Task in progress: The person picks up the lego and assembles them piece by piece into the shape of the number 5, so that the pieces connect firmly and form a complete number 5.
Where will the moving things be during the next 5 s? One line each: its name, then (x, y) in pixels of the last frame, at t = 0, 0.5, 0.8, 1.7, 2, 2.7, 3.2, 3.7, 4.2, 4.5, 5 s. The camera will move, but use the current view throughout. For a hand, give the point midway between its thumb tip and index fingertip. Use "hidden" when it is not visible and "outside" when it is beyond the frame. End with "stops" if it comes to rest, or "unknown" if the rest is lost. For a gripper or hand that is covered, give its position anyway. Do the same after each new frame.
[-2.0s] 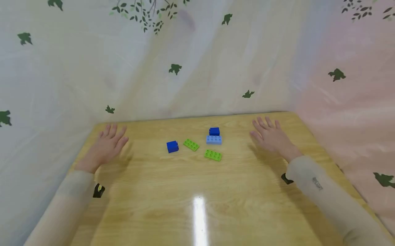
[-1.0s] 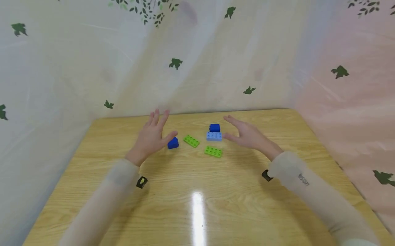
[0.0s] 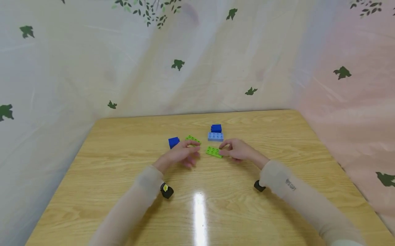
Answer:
lime green flat lego plate: (214, 152) (208, 156) stops
left hand: (201, 146) (200, 152) (199, 154) stops
right hand: (220, 150) (212, 153) (210, 153) (212, 148) (220, 124) (217, 127) (217, 128) (217, 127) (219, 127) stops

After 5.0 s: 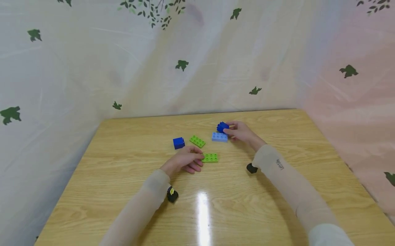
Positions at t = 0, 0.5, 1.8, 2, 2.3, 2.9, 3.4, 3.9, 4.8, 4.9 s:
dark blue square lego brick: (223, 127) (222, 124) (215, 146) (215, 148) (215, 151) stops
right hand: (225, 127) (225, 123) (219, 145) (219, 148) (217, 151) stops

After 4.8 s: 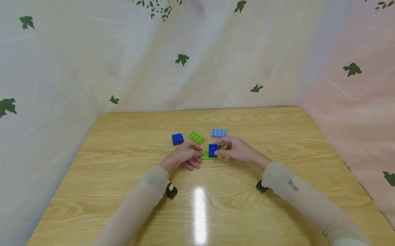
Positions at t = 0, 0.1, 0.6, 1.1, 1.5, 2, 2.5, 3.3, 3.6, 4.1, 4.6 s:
right hand: (215, 149) (215, 149) (215, 150) (214, 152) (214, 152) (214, 151) (219, 135) (222, 133) (222, 134) (223, 135) (222, 138)

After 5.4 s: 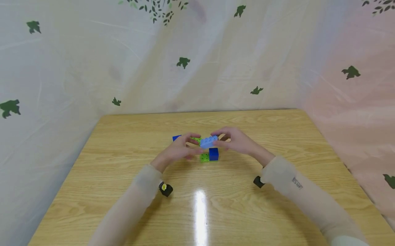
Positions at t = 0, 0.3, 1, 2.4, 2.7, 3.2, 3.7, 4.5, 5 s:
light blue long lego brick: (209, 142) (208, 144) (208, 150) stops
left hand: (203, 143) (204, 145) (205, 151) stops
right hand: (213, 140) (212, 142) (215, 149) stops

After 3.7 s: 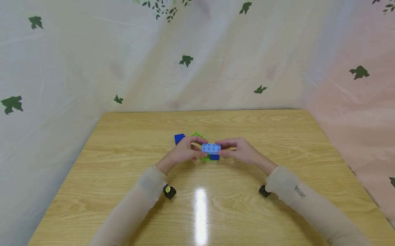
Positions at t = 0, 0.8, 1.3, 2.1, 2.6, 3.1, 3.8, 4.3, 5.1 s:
left hand: (208, 149) (209, 148) (209, 149) (209, 149) (209, 149) (194, 136) (183, 138) stops

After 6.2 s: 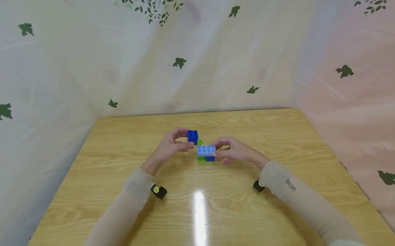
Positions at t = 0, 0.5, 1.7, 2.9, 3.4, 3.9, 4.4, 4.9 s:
dark blue square lego brick: (193, 137) (198, 143) (202, 142) stops
left hand: (193, 137) (198, 144) (204, 143) stops

